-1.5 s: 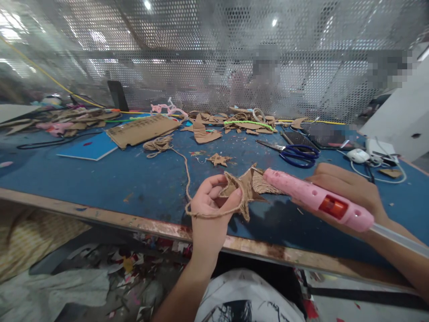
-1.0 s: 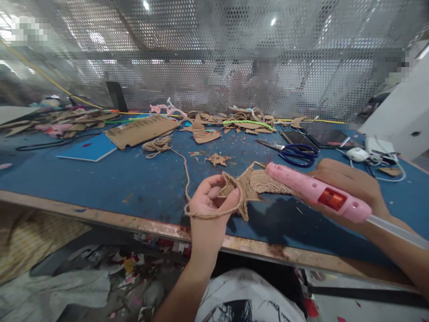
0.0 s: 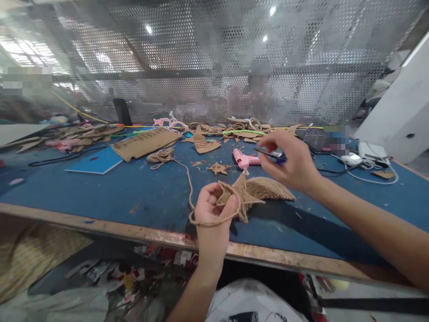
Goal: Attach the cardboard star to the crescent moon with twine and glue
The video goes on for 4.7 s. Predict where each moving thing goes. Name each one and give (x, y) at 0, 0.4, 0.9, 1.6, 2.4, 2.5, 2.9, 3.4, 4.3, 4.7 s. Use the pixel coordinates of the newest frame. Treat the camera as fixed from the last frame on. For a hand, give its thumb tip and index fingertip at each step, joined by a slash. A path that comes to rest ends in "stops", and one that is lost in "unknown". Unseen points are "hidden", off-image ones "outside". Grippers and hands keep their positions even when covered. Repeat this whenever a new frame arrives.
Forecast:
twine-wrapped cardboard star: (240, 195) (236, 194) (249, 204) (247, 210) (244, 210) (244, 209) (244, 209) (240, 209) (233, 207) (240, 201)
length of jute twine: (191, 200) (196, 203) (230, 178) (231, 180) (231, 179) (231, 179) (230, 179) (230, 183) (230, 183) (235, 177)
left hand: (239, 194)/(224, 189) (253, 203)/(233, 189) (251, 200)/(243, 187) (248, 198)/(241, 193) (242, 195)/(238, 195) (245, 194)/(237, 196) (243, 193)/(235, 196) (244, 197)/(236, 196) (257, 206)/(231, 191) (235, 202)/(218, 179)
right hand: (259, 160)/(254, 155) (241, 221)/(238, 222) (264, 177)/(268, 170) (263, 184)/(269, 175) (265, 188)/(270, 179) (265, 188)/(270, 179) (263, 188)/(270, 178) (261, 191)/(271, 182) (259, 195)/(267, 187) (261, 189)/(271, 186)

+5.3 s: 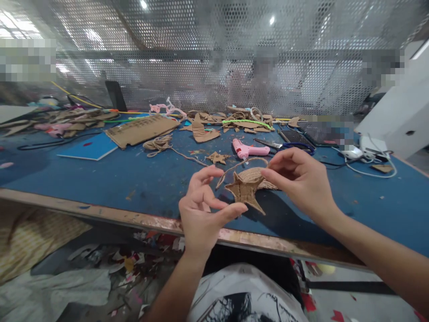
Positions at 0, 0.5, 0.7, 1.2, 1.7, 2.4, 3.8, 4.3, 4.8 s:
twine-wrapped cardboard star: (245, 191) (261, 159) (261, 158) (257, 165) (257, 164) (254, 161) (264, 163) (253, 141) (213, 128)
length of jute twine: (231, 167) (212, 146) (211, 152) (207, 155) (206, 155) (205, 155) (202, 154) (197, 152) (174, 150)
left hand: (241, 201)/(224, 214) (273, 163)/(266, 143) (281, 168)/(269, 140) (270, 169)/(269, 149) (274, 169)/(268, 151) (272, 162)/(265, 150) (257, 155)/(257, 150) (241, 140)/(239, 136) (208, 126)/(205, 125)
right hand: (260, 170)/(272, 167) (284, 144)/(298, 142) (282, 145)/(296, 142) (279, 152)/(291, 151) (281, 147)/(297, 148) (280, 148)/(296, 141) (282, 140)/(283, 145) (272, 160)/(272, 151) (251, 154)/(247, 147)

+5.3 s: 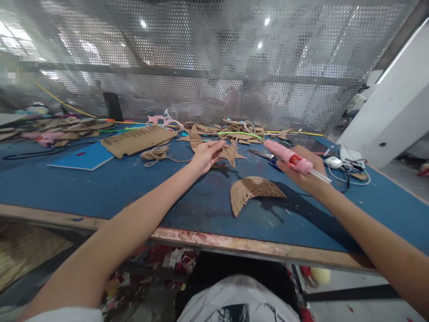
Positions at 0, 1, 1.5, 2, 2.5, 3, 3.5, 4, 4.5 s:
twine-wrapped cardboard star: (231, 153) (239, 163) (238, 163) (238, 164) (237, 163) (237, 163) (237, 163) (232, 150) (250, 145)
pink hot glue gun: (288, 157) (280, 166) (279, 167) (279, 167) (279, 168) (274, 175) (278, 169) (277, 164) (274, 171)
length of jute twine: (182, 161) (190, 162) (190, 162) (191, 162) (190, 162) (189, 162) (190, 161) (186, 162) (194, 161)
left hand: (224, 143)/(226, 144) (238, 149)/(238, 151) (237, 149)/(238, 150) (237, 150)/(237, 150) (238, 149)/(237, 150) (238, 149)/(237, 150) (237, 148)/(237, 150) (224, 139)/(226, 141) (239, 137)/(242, 138)
right hand: (278, 162)/(289, 165) (272, 171)/(287, 174) (271, 173)/(286, 177) (272, 173)/(284, 176) (272, 174)/(285, 178) (266, 179)/(280, 182) (271, 175)/(286, 179) (272, 171)/(283, 173) (250, 151)/(250, 151)

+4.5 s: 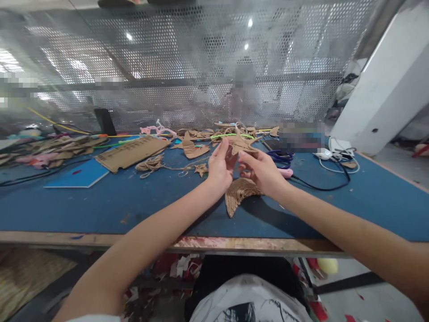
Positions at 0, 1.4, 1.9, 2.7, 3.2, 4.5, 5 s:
twine-wrapped cardboard star: (239, 147) (265, 148) (264, 151) (268, 143) (261, 147) (239, 146) (241, 149)
length of jute twine: (186, 168) (197, 168) (196, 168) (197, 173) (193, 172) stops
left hand: (228, 140)/(231, 140) (248, 163)/(247, 163) (253, 168)/(249, 167) (252, 171)/(247, 169) (246, 169)/(247, 168) (240, 159)/(237, 159) (243, 162)/(239, 157)
right hand: (238, 153)/(240, 152) (263, 154)/(263, 150) (262, 150)/(265, 152) (257, 152)/(260, 157) (255, 161)/(257, 162) (251, 168)/(254, 156) (256, 162)/(255, 159)

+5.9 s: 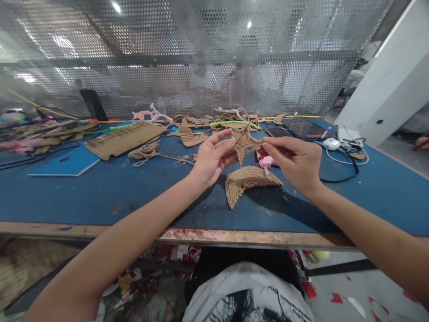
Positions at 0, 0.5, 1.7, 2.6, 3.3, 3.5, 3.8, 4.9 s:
twine-wrapped cardboard star: (244, 143) (245, 144) (234, 135) (235, 134) (239, 143) (239, 145) (240, 153) (240, 157)
left hand: (237, 141)/(231, 133) (236, 140)/(233, 134) (233, 139)/(225, 133) (241, 144)/(231, 136) (246, 151)/(243, 147) (247, 154)/(242, 149) (252, 160)/(241, 150) (252, 159)/(245, 152)
right hand: (266, 146)/(261, 142) (267, 149)/(262, 151) (268, 142)/(271, 156) (241, 162)/(243, 150) (253, 154)/(252, 152) (259, 142)/(263, 150) (261, 147)/(261, 149) (254, 158)/(247, 158)

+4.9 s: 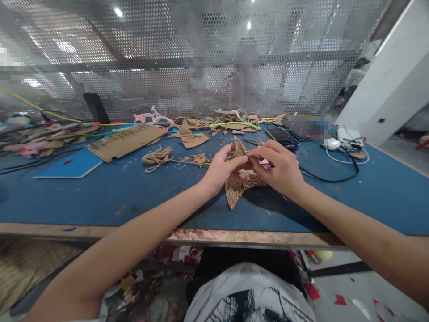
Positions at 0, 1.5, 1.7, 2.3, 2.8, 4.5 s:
twine-wrapped cardboard star: (240, 157) (239, 191) (238, 191) (236, 151) (217, 138) (223, 141)
length of jute twine: (189, 162) (185, 164) (184, 164) (182, 163) stops
left hand: (251, 159)/(245, 153) (242, 197)/(244, 183) (242, 198)/(243, 185) (239, 152)/(234, 144) (222, 142)/(216, 134) (223, 144)/(224, 130)
right hand: (253, 159)/(247, 158) (255, 190)/(249, 182) (253, 192)/(252, 184) (263, 141)/(269, 144) (272, 163)/(267, 156) (257, 162)/(265, 165)

